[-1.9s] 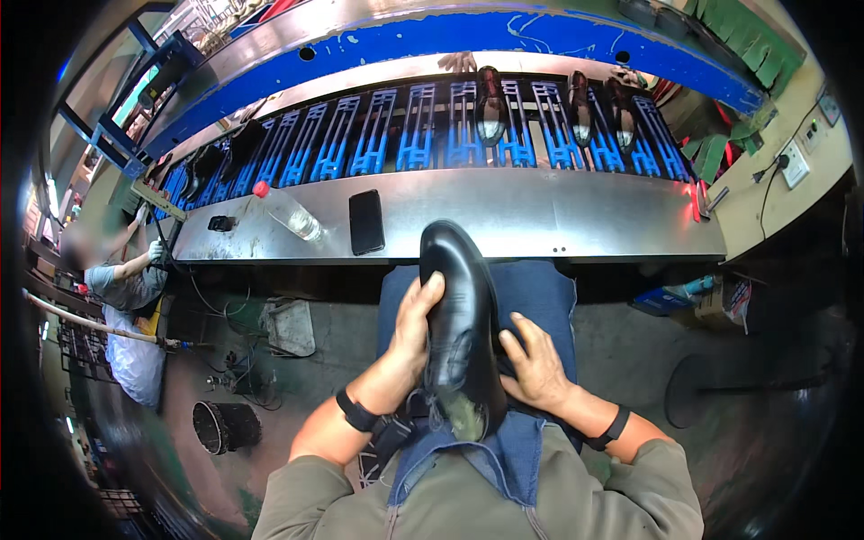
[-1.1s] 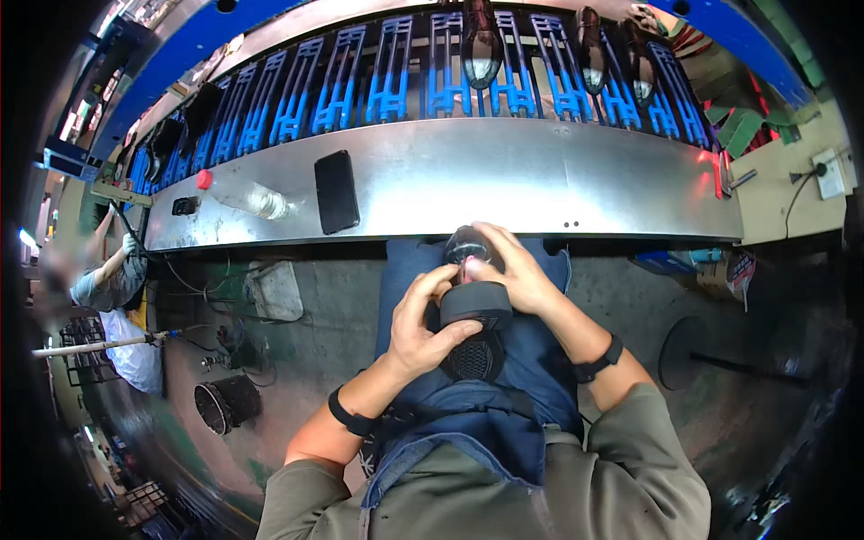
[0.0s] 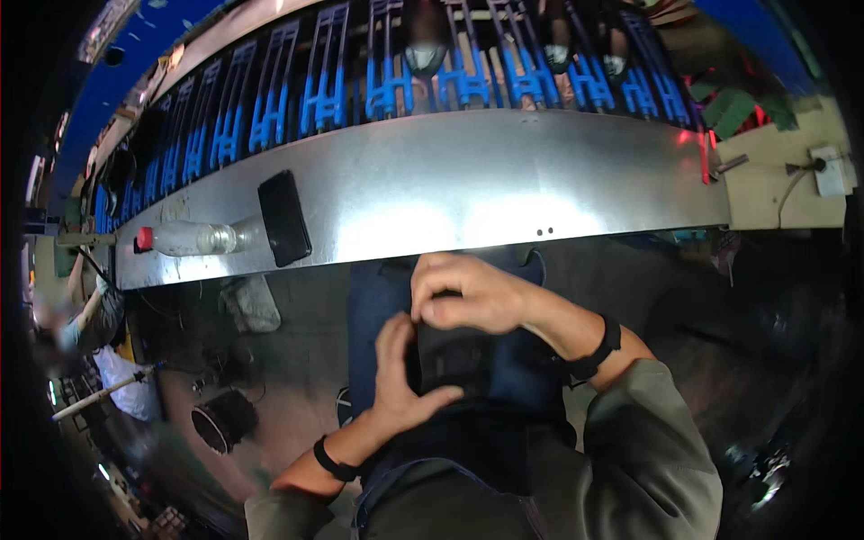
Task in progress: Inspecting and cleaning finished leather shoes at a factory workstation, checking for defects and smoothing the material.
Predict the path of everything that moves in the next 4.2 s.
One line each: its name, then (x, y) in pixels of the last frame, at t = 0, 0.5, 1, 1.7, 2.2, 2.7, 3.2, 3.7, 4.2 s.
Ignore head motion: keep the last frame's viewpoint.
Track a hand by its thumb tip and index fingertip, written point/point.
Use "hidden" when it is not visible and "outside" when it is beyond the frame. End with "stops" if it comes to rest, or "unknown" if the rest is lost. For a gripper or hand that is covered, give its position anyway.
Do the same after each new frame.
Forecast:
black leather lace-up shoe: (452, 344) (463, 387) (451, 440) (409, 368) (525, 366) (500, 246) (254, 100) (245, 58) hidden
black leather shoe upper on a last: (425, 34) (425, 34) (425, 34) (425, 34) (425, 34) (425, 34) (388, 50) (524, 151) (546, 146)
left hand: (460, 386)/(412, 316) (366, 347)/(367, 273) (455, 365)/(418, 292) (380, 325)/(379, 292) (470, 379)/(469, 321) (482, 323)/(461, 257) (273, 107)/(232, 98) (442, 123)/(455, 62) unknown
right hand: (426, 317)/(419, 320) (453, 280)/(438, 243) (467, 371)/(459, 273) (479, 370)/(472, 323) (573, 302)/(546, 306) (590, 231)/(553, 221) (364, 71)/(393, 26) (549, 213)/(557, 162) (540, 202)/(566, 175)

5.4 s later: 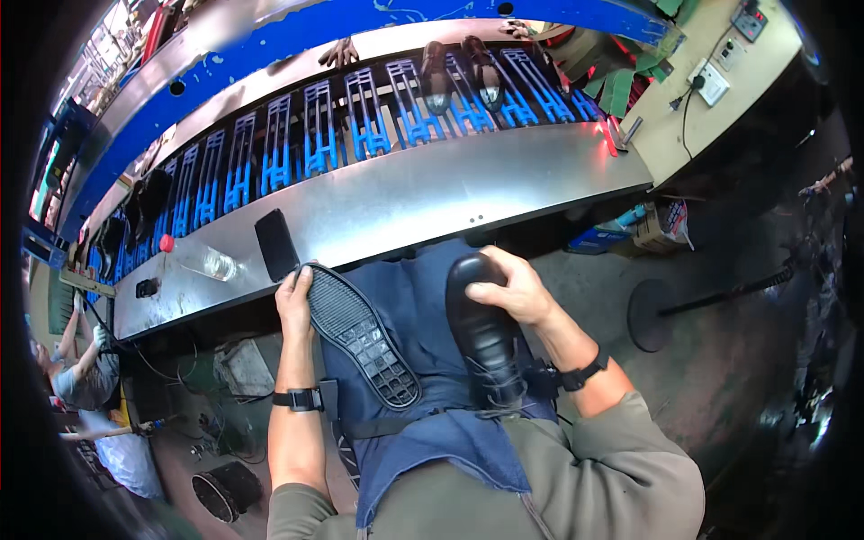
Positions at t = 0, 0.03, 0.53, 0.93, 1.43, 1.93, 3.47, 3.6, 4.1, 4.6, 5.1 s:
black leather shoe upper on a last: (486, 331) (488, 333) (458, 328) (420, 364) (426, 353) (424, 353) (471, 320) (463, 323) (378, 304) (353, 342) (375, 345)
black rubber sole: (358, 335) (358, 335) (333, 334) (363, 321) (370, 319) (369, 317) (425, 310) (422, 313) (413, 311) (404, 308) (437, 349)
left hand: (309, 272)/(316, 266) (303, 271)/(316, 265) (254, 287)/(308, 264) (315, 296)/(379, 276) (341, 311)/(398, 283) (343, 313)/(401, 286) (455, 318)/(430, 237) (447, 315)/(424, 240) (409, 309)/(344, 245) (324, 293)/(358, 273) (363, 287)/(331, 241)
right hand: (476, 289)/(467, 263) (481, 292)/(465, 264) (484, 306)/(458, 314) (449, 341)/(407, 334) (458, 336)/(414, 330) (456, 333)/(412, 331) (483, 283)/(437, 307) (475, 285)/(437, 315) (435, 295)/(404, 279) (402, 307)/(423, 289) (370, 301)/(363, 255)

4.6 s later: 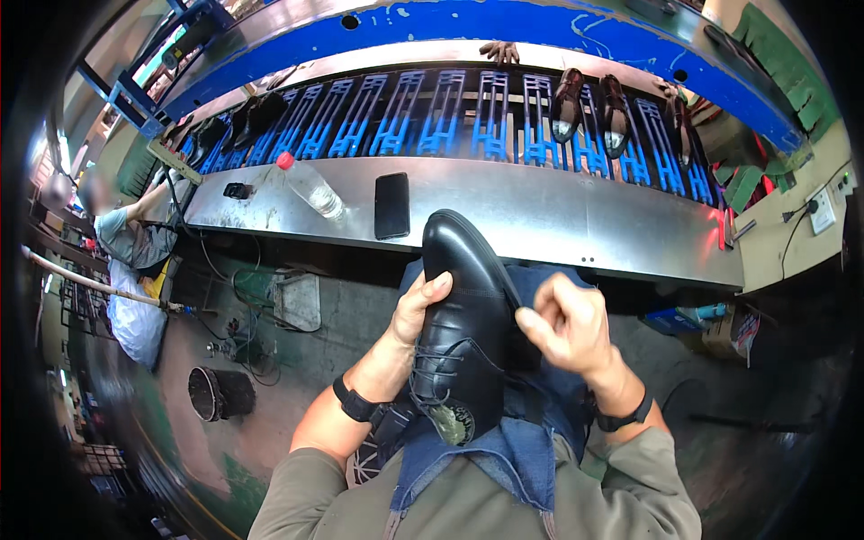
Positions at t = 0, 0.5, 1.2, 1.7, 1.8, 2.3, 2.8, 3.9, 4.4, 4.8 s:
black leather shoe upper on a last: (462, 331) (485, 344) (464, 349) (492, 315) (474, 326) (511, 299) (509, 268) (541, 331) (539, 319) (524, 321)
black rubber sole: (513, 317) (532, 366) (500, 338) (512, 350) (514, 352) (525, 363) (512, 293) (537, 363) (502, 325) (486, 320)
left hand: (445, 275)/(479, 268) (490, 285)/(469, 229) (449, 268)/(465, 259) (466, 249)/(494, 256) (458, 264)/(483, 266) (511, 362)/(515, 337) (506, 293)/(500, 263) (508, 378)/(515, 304) (513, 357)/(489, 247) (530, 350)/(468, 256)
right hand: (513, 315)/(537, 306) (496, 301)/(503, 256) (486, 367)/(505, 305) (491, 384)/(460, 379) (478, 372)/(456, 357) (507, 292)/(515, 250) (519, 293)/(527, 261) (583, 329)/(533, 321) (579, 368)/(560, 297) (550, 380)/(548, 305)

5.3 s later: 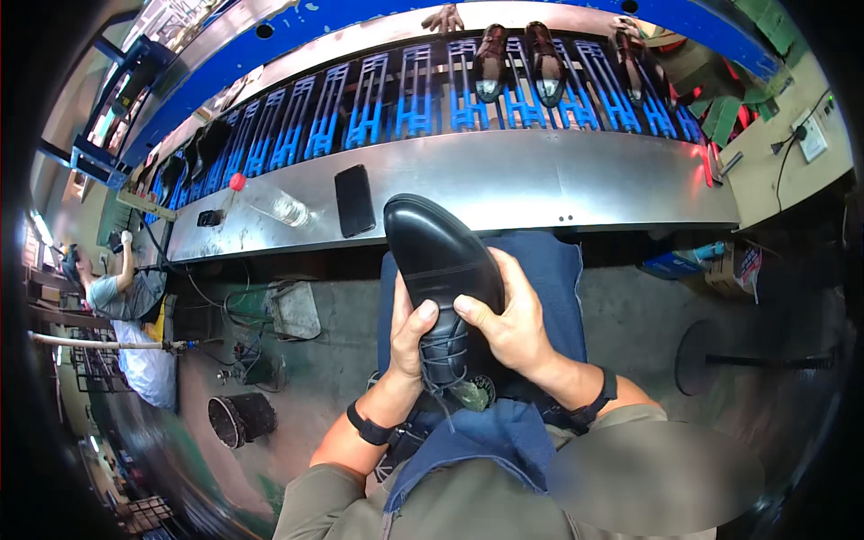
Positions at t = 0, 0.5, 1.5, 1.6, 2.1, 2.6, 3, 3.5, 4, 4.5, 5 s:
black leather shoe upper on a last: (445, 297) (494, 308) (457, 292) (500, 317) (536, 317) (389, 134) (357, 107) hidden hidden hidden hidden
black rubber sole: hidden hidden (490, 268) (524, 282) (551, 293) hidden hidden hidden hidden hidden hidden
black leather shoe upper on a last: (490, 62) (490, 62) (490, 62) (490, 62) (490, 62) (490, 62) (473, 53) (579, 127) (606, 165) (727, 384) (548, 336)
black rubber sole: hidden hidden hidden hidden hidden hidden hidden outside outside (434, 318) (400, 316)
left hand: (431, 302)/(431, 252) (492, 295)/(466, 253) (417, 260)/(451, 264) (446, 294)/(458, 291) (509, 343)/(540, 290) (380, 107)/(390, 117) (370, 133)/(357, 110) outside (527, 49)/(514, 27) (438, 324)/(430, 312) (336, 258)/(382, 237)
right hand: (456, 301)/(476, 248) (492, 272)/(493, 214) (536, 312)/(531, 279) (589, 323)/(568, 298) (598, 286)/(571, 290) (488, 113)/(502, 100) (475, 93)/(492, 65) (570, 204)/(584, 181) (573, 210)/(588, 184) (575, 227)/(587, 196) (576, 321)/(544, 333)

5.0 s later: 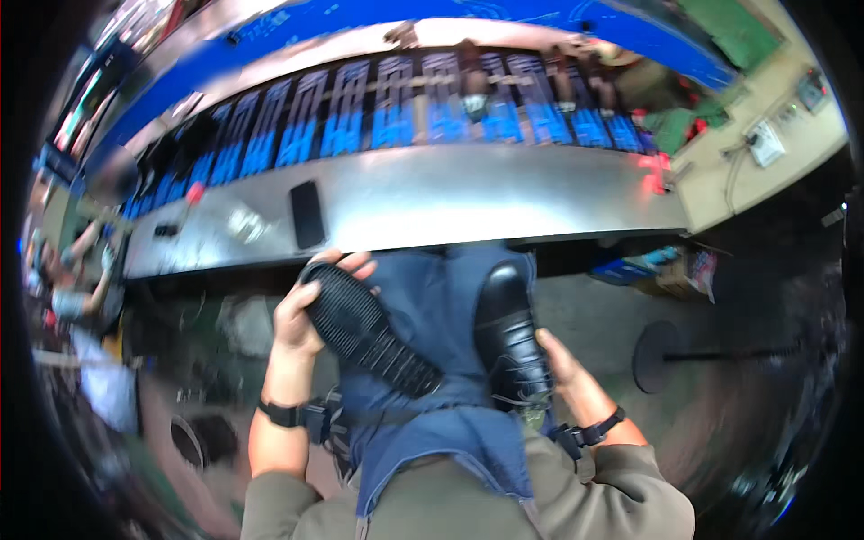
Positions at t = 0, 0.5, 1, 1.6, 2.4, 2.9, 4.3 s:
black leather shoe upper on a last: (513, 340) (452, 381) (458, 376) (457, 375) (462, 369) (481, 351) (386, 341)
black rubber sole: (367, 328) (395, 330) (409, 333) (415, 329) (411, 341) (428, 322) (434, 333)
left hand: (303, 271)/(347, 251) (344, 282)/(418, 289) (384, 314)/(447, 303) (386, 315)/(447, 306) (448, 374)/(419, 296) (473, 350)/(431, 273) (351, 294)/(392, 272)
right hand: (537, 327)/(506, 341) (486, 366)/(440, 355) (495, 364)/(445, 357) (493, 359)/(446, 356) (498, 358)/(449, 353) (512, 335)/(467, 339) (409, 321)/(426, 289)

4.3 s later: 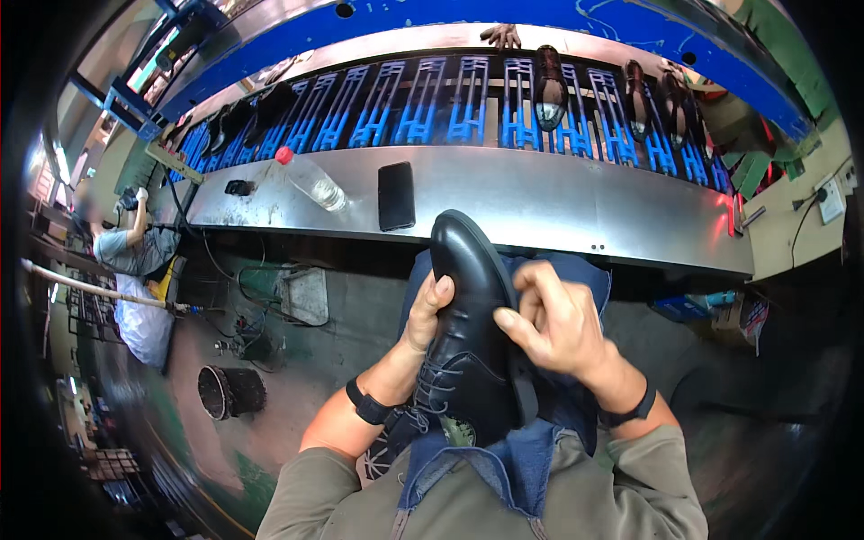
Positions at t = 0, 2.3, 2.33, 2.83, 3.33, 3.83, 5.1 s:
black leather shoe upper on a last: (466, 331) (520, 257) (521, 253) (521, 242) (523, 236) (535, 312) (516, 302)
black rubber sole: (516, 331) (520, 299) (521, 294) (522, 265) (522, 256) (531, 339) hidden
left hand: (442, 278)/(482, 265) (520, 293)/(507, 261) (518, 286)/(505, 258) (523, 265)/(510, 244) (521, 266)/(509, 231) (530, 370)/(509, 299) (520, 282)/(492, 243)
right hand: (495, 315)/(518, 287) (549, 271)/(548, 248) (549, 275)/(549, 251) (527, 267)/(538, 245) (532, 255)/(543, 229) (532, 291)/(519, 293) (520, 264)/(527, 240)

